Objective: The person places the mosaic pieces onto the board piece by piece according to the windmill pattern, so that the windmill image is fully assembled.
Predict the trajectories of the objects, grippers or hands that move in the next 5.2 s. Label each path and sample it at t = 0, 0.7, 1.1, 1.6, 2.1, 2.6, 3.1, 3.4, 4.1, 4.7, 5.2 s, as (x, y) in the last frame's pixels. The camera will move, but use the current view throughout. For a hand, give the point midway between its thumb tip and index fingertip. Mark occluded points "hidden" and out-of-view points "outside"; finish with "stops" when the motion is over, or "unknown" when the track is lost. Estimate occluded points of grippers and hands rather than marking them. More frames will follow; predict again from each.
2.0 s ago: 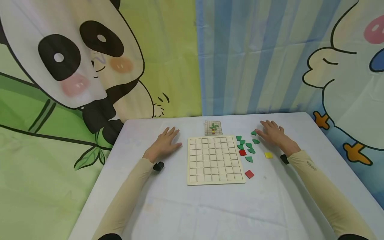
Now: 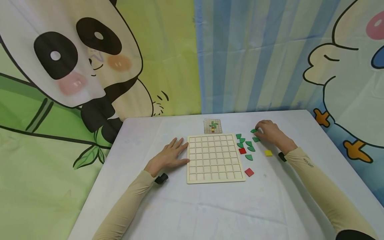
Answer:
green quarter-circle mosaic piece: (254, 131) (246, 130) (232, 135) (218, 142) (213, 143) stops
right hand: (255, 132) (246, 132) (232, 137) (218, 144) (212, 144) (211, 145) (212, 144) (218, 144) (240, 140) stops

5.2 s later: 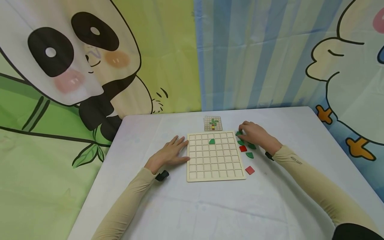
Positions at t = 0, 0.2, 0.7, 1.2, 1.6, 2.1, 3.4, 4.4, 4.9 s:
green quarter-circle mosaic piece: (239, 133) (238, 133) (238, 133) (239, 133) (240, 133) (228, 138) (212, 146) stops
right hand: (239, 136) (239, 136) (238, 134) (239, 135) (239, 135) (228, 141) (211, 148) (210, 148) (213, 146)

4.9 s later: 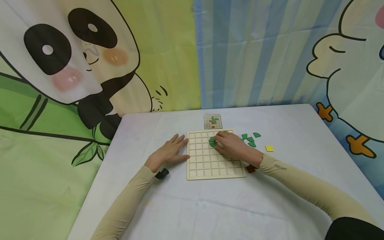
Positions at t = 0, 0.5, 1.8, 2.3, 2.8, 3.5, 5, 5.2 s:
green quarter-circle mosaic piece: (257, 135) (257, 135) (257, 134) (258, 132) (259, 132) (259, 134) (243, 137) (238, 140)
right hand: (213, 144) (221, 142) (254, 136) (255, 134) (259, 135) (258, 136) (242, 139) (238, 141)

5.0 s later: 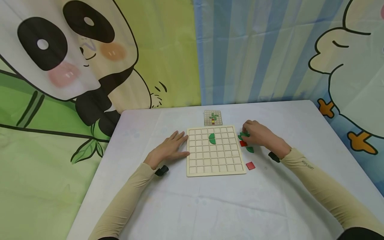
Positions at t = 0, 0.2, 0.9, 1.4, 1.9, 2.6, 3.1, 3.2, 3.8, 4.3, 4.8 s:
green quarter-circle mosaic piece: (243, 134) (238, 137) (219, 144) (217, 147) (218, 146) (214, 147) stops
right hand: (242, 136) (238, 138) (219, 147) (212, 151) (217, 148) (212, 149) (211, 149) (211, 150) (211, 149) (226, 138) (245, 134)

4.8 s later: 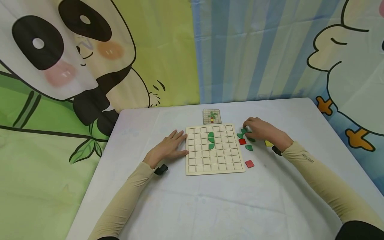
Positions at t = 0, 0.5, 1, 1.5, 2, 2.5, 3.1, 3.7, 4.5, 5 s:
green quarter-circle mosaic piece: (240, 135) (240, 135) (240, 135) (239, 133) (232, 132) (214, 140) (204, 146) stops
right hand: (244, 132) (239, 136) (238, 137) (237, 136) (230, 135) (213, 143) (203, 149) (204, 148) (216, 143) (230, 136)

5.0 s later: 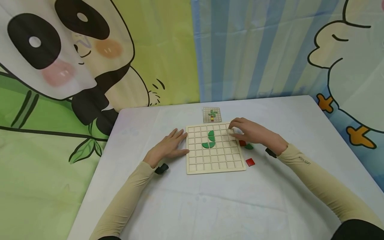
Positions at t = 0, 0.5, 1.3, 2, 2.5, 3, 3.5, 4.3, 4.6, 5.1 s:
green quarter-circle mosaic piece: (244, 129) (244, 129) (245, 130) (244, 130) (243, 131) (236, 132) (223, 138) (218, 138) stops
right hand: (230, 134) (240, 131) (243, 131) (242, 132) (241, 133) (233, 134) (220, 140) (217, 138) stops

